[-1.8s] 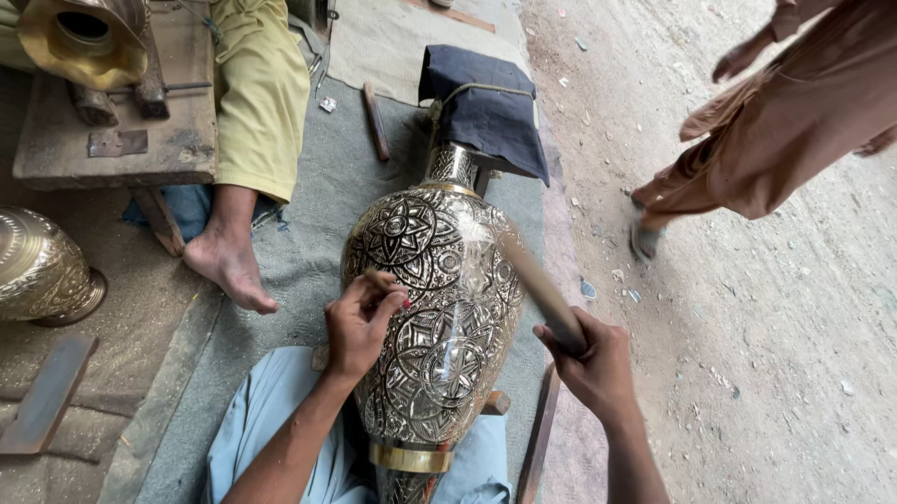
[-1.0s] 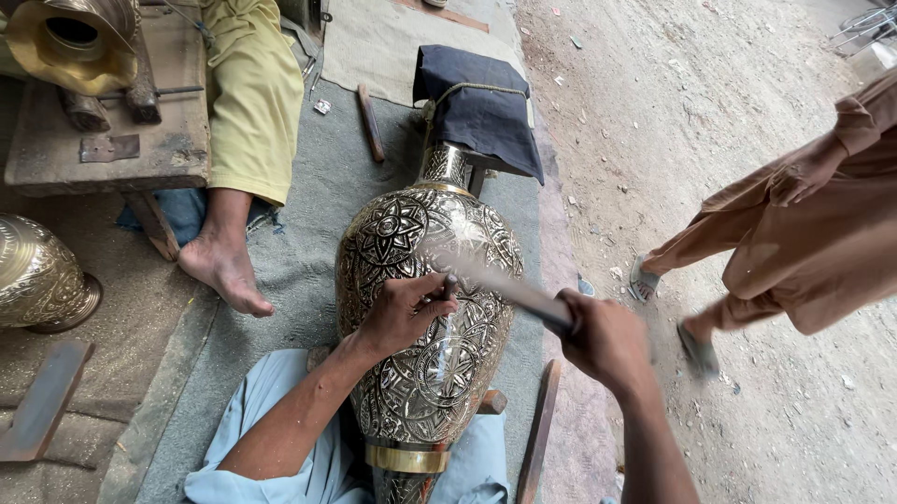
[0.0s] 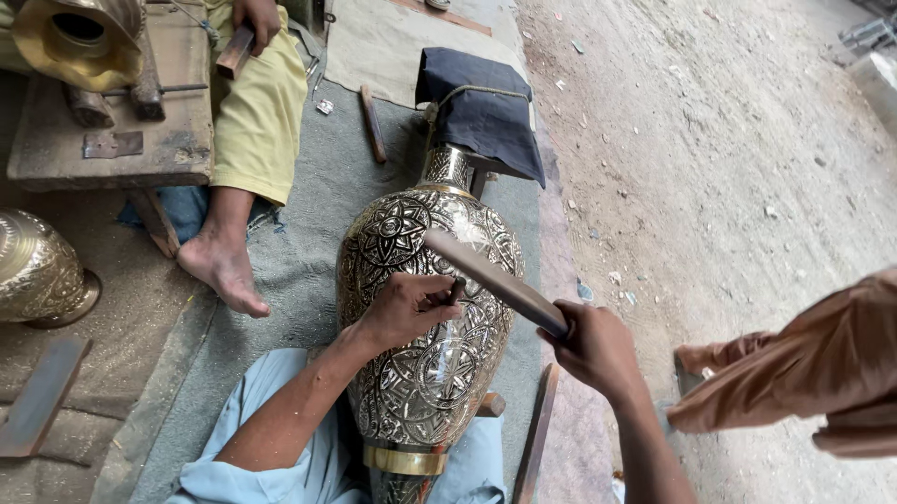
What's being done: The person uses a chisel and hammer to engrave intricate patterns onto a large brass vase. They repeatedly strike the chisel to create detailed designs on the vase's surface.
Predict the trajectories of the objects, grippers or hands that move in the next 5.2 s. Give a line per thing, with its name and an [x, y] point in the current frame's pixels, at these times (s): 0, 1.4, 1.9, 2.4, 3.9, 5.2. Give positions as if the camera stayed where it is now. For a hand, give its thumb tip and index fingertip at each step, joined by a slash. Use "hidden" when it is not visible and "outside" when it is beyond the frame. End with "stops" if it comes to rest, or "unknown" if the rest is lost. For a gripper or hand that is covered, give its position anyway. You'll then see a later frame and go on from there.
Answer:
flat wooden striking mallet: [502, 287] [516, 288] [550, 279] [504, 310] [497, 261] [456, 281]
small metal chisel: [457, 288] [463, 297] [460, 303] [460, 311] [418, 299] [418, 305]
left hand: [462, 311]/[459, 300] [463, 323]/[462, 309] [462, 326]/[465, 312] [463, 331]/[462, 319] [436, 306]/[432, 292] [435, 311]/[433, 301]
right hand: [543, 332]/[547, 325] [533, 340]/[541, 327] [522, 337]/[528, 334] [540, 358]/[542, 348] [550, 303]/[545, 292] [536, 306]/[514, 294]

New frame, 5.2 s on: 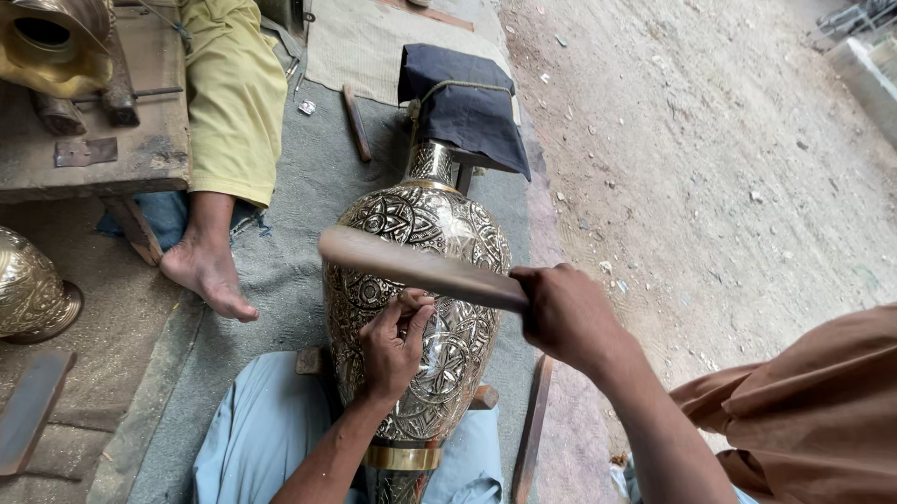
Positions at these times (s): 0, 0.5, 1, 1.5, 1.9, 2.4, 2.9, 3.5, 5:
flat wooden striking mallet: [448, 277] [470, 285] [514, 300] [497, 230] [440, 304] [497, 338] [439, 311] [497, 336] [428, 289]
small metal chisel: [411, 302] [411, 309] [412, 314] [412, 307] [414, 330] [406, 332] [407, 332] [409, 332] [396, 315]
left hand: [428, 308]/[426, 298] [433, 309]/[430, 301] [434, 316]/[428, 310] [428, 313]/[423, 299] [432, 316]/[428, 307] [421, 318]/[417, 304] [424, 318]/[420, 306] [426, 319]/[424, 310] [409, 301]/[396, 281]
right hand: [528, 301]/[506, 289] [539, 294]/[528, 298] [551, 305]/[555, 314] [530, 337]/[550, 264] [530, 351]/[484, 298] [558, 383]/[508, 317] [528, 360]/[485, 307] [550, 380]/[496, 316] [512, 342]/[491, 291]

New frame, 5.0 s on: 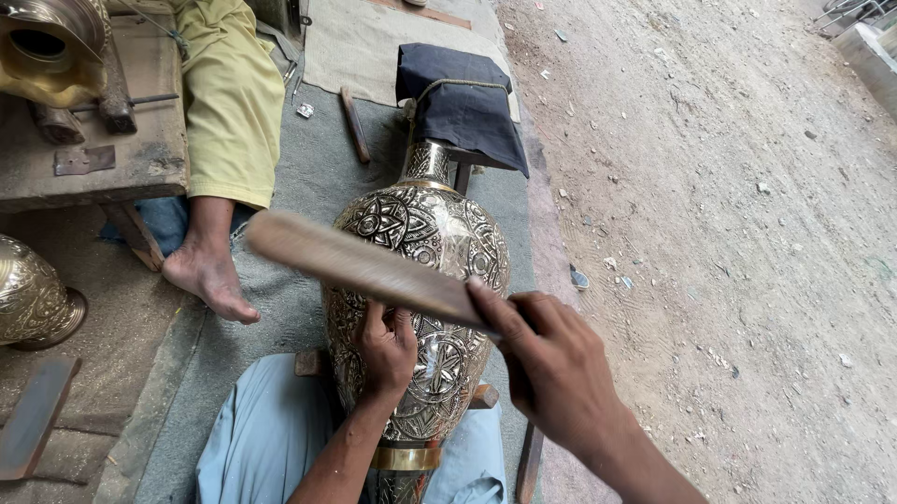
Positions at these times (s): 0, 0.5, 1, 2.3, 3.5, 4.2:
flat wooden striking mallet: [413, 287] [453, 308] [465, 320] [429, 305] [421, 346] [503, 325]
small metal chisel: [390, 315] [386, 323] [385, 325] [395, 322] [411, 295] [404, 310]
left hand: [403, 301]/[389, 281] [404, 300]/[399, 297] [401, 305]/[398, 302] [415, 305]/[412, 299] [418, 314]/[419, 299] [423, 304]/[422, 293]
right hand: [501, 337]/[475, 286] [511, 339]/[439, 287] [522, 358]/[452, 296] [517, 345]/[469, 292] [534, 394]/[508, 348] [555, 359]/[500, 306]

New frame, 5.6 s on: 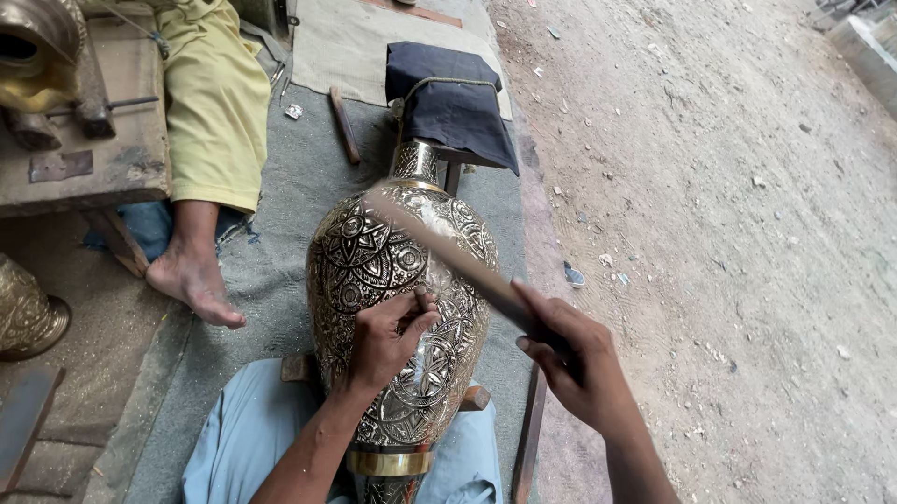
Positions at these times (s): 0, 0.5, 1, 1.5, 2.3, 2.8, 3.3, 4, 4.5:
flat wooden striking mallet: [484, 280] [713, 292] [500, 296] [484, 274] [509, 446] [566, 386] [589, 364] [548, 359] [524, 343]
small metal chisel: [422, 300] [415, 304] [420, 304] [426, 299] [456, 253] [501, 299] stops
left hand: [435, 314]/[432, 302] [429, 310]/[428, 297] [431, 309]/[431, 300] [437, 314]/[435, 303] [461, 273]/[460, 263] [483, 312]/[500, 306] [484, 310]/[494, 307] [478, 311]/[489, 308] [477, 305]/[484, 304]
right hand: [516, 341]/[514, 279] [574, 276]/[587, 280] [548, 297]/[541, 304] [531, 315]/[529, 306] [451, 442]/[460, 446] [517, 411]/[512, 416] [513, 381]/[518, 385] [504, 388]/[510, 387] [505, 391]/[512, 392]

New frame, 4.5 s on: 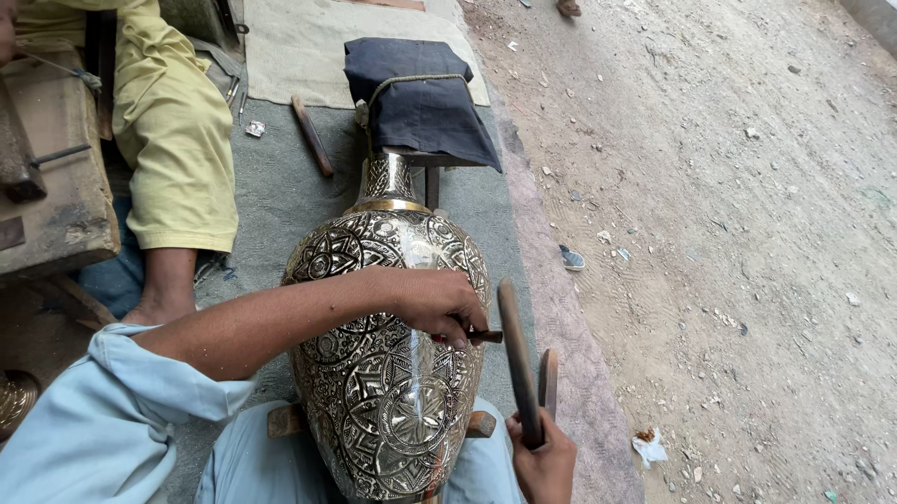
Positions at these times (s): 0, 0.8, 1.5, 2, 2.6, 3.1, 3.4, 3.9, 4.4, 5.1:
flat wooden striking mallet: [520, 367] [529, 355] [549, 382] [567, 355] [605, 353] [544, 327] [566, 331] [572, 342] [526, 358] [593, 318]
small metal chisel: [484, 336] [476, 328] [468, 326] [457, 323] [455, 311] [457, 315] [453, 320] [447, 318] [448, 325] [436, 324]
left hand: [461, 347]/[469, 343] [453, 344]/[472, 337] [448, 343]/[472, 333] [440, 340]/[462, 329] [449, 332]/[462, 319] [443, 338]/[458, 325] [444, 340]/[458, 327] [438, 340]/[458, 323] [435, 344]/[453, 330] [431, 343]/[445, 328]
right hand: [505, 422]/[513, 422] [511, 413]/[516, 408] [518, 411]/[524, 408] [513, 404]/[522, 400] [552, 396]/[558, 398] [526, 381]/[531, 370] [518, 397]/[525, 391] [527, 378]/[531, 374] [524, 383]/[530, 379] [529, 378]/[533, 370]

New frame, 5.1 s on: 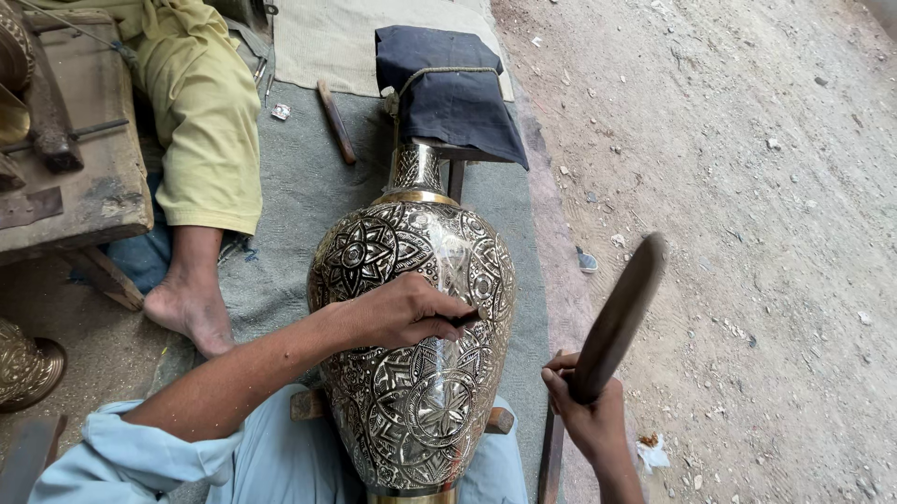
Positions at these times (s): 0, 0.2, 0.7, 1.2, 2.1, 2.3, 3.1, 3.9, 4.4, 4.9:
large engraved brass vase: [411, 336] [411, 336] [411, 336] [411, 336] [411, 314] [422, 319] [450, 350] stops
flat wooden striking mallet: [617, 322] [601, 312] [517, 319] [547, 354] [544, 243] [549, 245] [537, 396] [662, 445] [602, 406] [573, 389]
small metal chisel: [465, 318] [462, 315] [456, 322] [272, 314] hidden hidden [495, 300] [537, 351] [532, 362] [533, 358]
left hand: [459, 336]/[474, 322] [453, 337]/[467, 321] [452, 331]/[472, 314] [276, 290]/[287, 297] [320, 322]/[341, 334] [322, 316]/[335, 332] [508, 324]/[499, 311] [518, 368]/[537, 353] [509, 374]/[521, 363] [511, 375]/[519, 363]
right hand: [549, 377]/[553, 369] [552, 374]/[554, 365] [558, 382]/[560, 371] [519, 418]/[525, 422] [520, 260]/[510, 278] [519, 267]/[504, 276] [515, 460]/[525, 455] [572, 452]/[572, 461] [536, 444]/[544, 444] [538, 444]/[544, 441]

